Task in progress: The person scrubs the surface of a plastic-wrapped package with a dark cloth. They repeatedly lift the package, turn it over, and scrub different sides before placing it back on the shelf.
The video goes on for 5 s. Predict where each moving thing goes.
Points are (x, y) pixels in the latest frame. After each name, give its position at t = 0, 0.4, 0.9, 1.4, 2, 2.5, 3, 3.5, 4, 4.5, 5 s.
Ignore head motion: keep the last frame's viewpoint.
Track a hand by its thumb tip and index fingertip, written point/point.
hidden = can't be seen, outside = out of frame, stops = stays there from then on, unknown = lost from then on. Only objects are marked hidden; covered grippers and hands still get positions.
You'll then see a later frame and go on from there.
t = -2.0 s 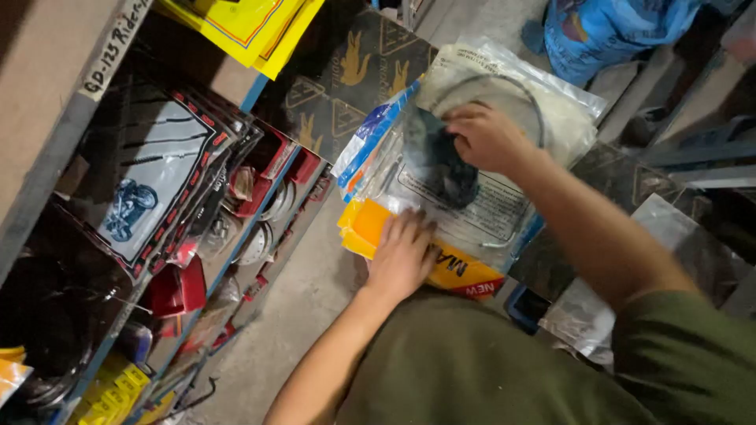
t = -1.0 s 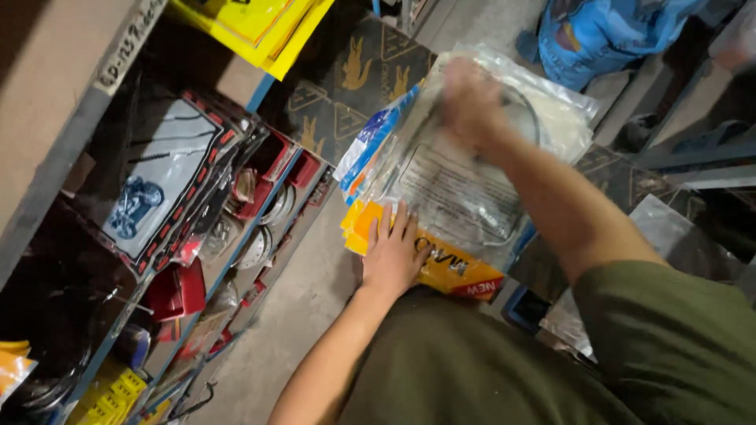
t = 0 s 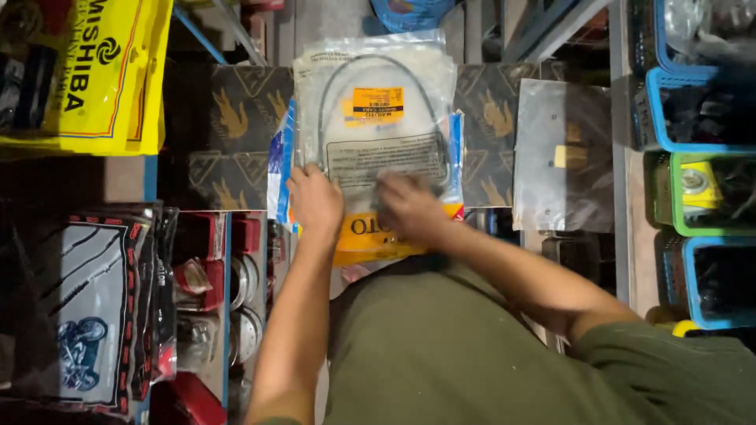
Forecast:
dark blue-grey cloth: (396, 195) (374, 185) (338, 118) (319, 108) (327, 212) (383, 215) (421, 148) (351, 231) stops
Makoto cable packet with orange header: (378, 151) (369, 153) (353, 169) (353, 182) (355, 166) (348, 159) (329, 170) (183, 315) outside outside outside
left hand: (336, 188)/(314, 180) (335, 180)/(314, 181) (351, 218)/(343, 216) (368, 231)/(355, 235) (318, 213)/(322, 207) (337, 195)/(321, 191) (310, 258)/(304, 240) outside outside outside outside
right hand: (380, 213)/(377, 197) (368, 195)/(362, 174) (330, 141)/(325, 107) (292, 123)/(289, 99) (324, 212)/(316, 193) (375, 232)/(368, 208) (418, 164)/(414, 146) (281, 236)/(283, 238) outside outside outside

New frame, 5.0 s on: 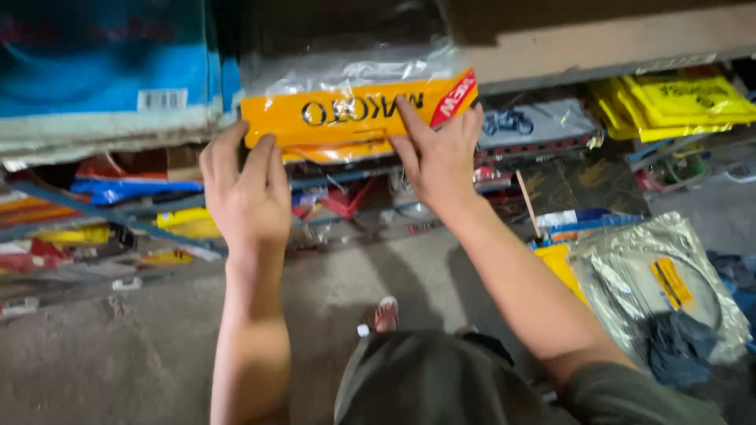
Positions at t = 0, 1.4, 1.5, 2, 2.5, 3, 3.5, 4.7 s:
dark blue-grey cloth: (678, 345) (708, 323) (723, 319) (720, 260) (670, 285) (672, 279) (579, 306) (684, 287)
Makoto cable packet with yellow header: (644, 295) (606, 322) (616, 316) (626, 311) (628, 332) (578, 316) (571, 293) (619, 334)
left hand: (279, 148)/(276, 146) (565, 273)/(563, 259) (572, 277)/(566, 258) (569, 282)/(554, 267) (526, 322)/(524, 324) (513, 322)/(510, 315) (495, 288)/(507, 283) (526, 320)/(524, 317)
right hand: (391, 137)/(397, 103) (613, 315)/(618, 307) (632, 313)/(646, 310) (630, 263)/(635, 247) (602, 296)/(604, 279) (615, 291)/(621, 277) (513, 320)/(539, 304) (608, 295)/(626, 284)

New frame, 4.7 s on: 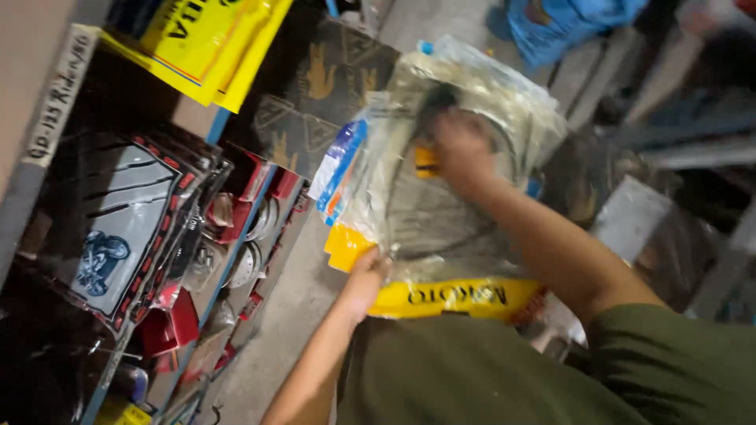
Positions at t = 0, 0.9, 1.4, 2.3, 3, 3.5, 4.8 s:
dark blue-grey cloth: (439, 113) (395, 186) (435, 214) (623, 319) (534, 116) (457, 76) (478, 229)
Makoto cable packet with yellow header: (446, 201) (439, 213) (414, 229) (473, 273) (460, 198) (456, 192) (422, 213)
left hand: (388, 262)/(391, 251) (361, 246)/(375, 242) (358, 254)/(375, 241) (514, 347)/(503, 304) (409, 236)/(380, 206) (408, 208)/(382, 201) (370, 206)/(378, 203)
right hand: (429, 147)/(430, 122) (393, 203)/(389, 181) (430, 228)/(434, 212) (597, 332)/(621, 323) (502, 146)/(517, 117) (439, 111)/(444, 82) (452, 244)/(465, 228)

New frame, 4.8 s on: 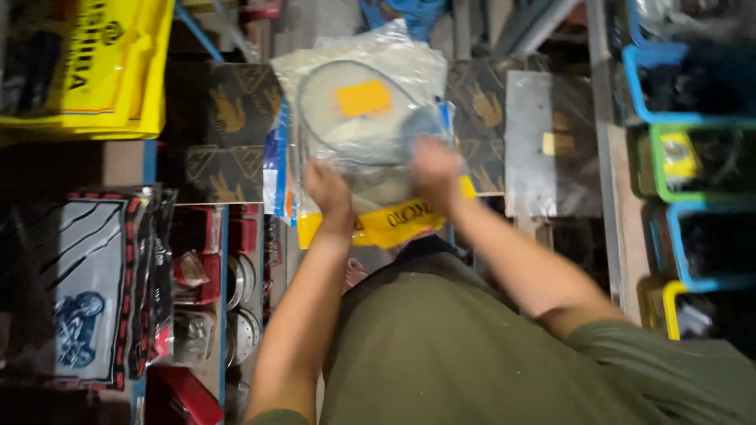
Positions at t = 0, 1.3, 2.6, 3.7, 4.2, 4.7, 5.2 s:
dark blue-grey cloth: (423, 137) (275, 80) (372, 92) (375, 78) (332, 57) (380, 160) (453, 117)
Makoto cable packet with yellow header: (369, 142) (370, 134) (366, 141) (362, 152) (375, 135) (374, 135) (382, 107)
left hand: (321, 157)/(328, 157) (328, 192)/(332, 189) (346, 185)/(356, 184) (367, 220)/(366, 213) (363, 216)/(361, 210) (339, 196)/(352, 196) (434, 172)/(420, 136)
right hand: (410, 162)/(413, 145) (296, 113)/(281, 91) (363, 120)/(362, 97) (362, 94)/(355, 73) (332, 89)/(315, 72) (398, 192)/(373, 183) (460, 155)/(448, 139)

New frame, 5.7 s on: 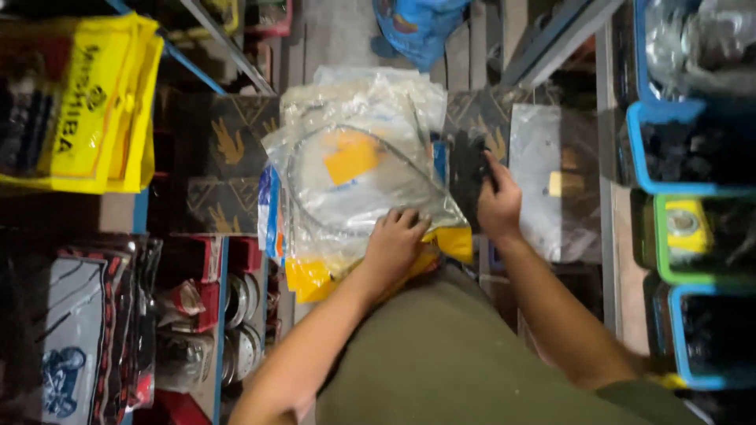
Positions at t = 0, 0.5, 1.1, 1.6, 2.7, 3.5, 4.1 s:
dark blue-grey cloth: (468, 175) (349, 163) (313, 184) (264, 213) stops
Makoto cable packet with yellow header: (364, 183) (205, 227) (183, 308) outside outside outside outside
left hand: (427, 241)/(429, 218) (215, 309)/(212, 304) outside/(230, 417) outside outside outside outside
right hand: (486, 178)/(483, 153) (337, 191)/(349, 198) (198, 188)/(187, 188) (123, 364)/(36, 362) outside outside outside

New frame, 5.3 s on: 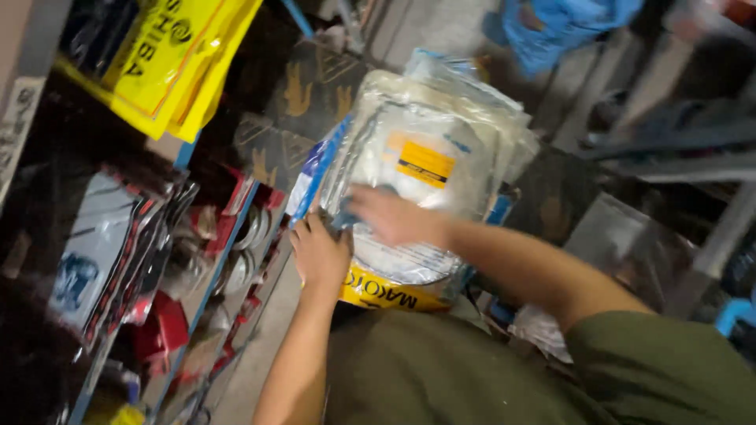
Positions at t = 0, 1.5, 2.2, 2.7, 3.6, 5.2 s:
dark blue-grey cloth: (360, 205) (323, 286) (291, 223) (324, 175) outside (405, 180)
Makoto coiled cable packet with yellow header: (411, 198) (356, 218) (364, 220) (369, 215) (346, 267) (342, 217)
left hand: (352, 233)/(316, 214) (326, 270)/(338, 270) (325, 259)/(337, 258) (347, 259)/(335, 255) (353, 340)/(346, 298) (334, 299)/(352, 281)
right hand: (368, 218)/(350, 200) (346, 275)/(342, 260) (332, 215)/(325, 206) (346, 186)/(342, 176) (319, 418)/(314, 384) (440, 205)/(432, 180)

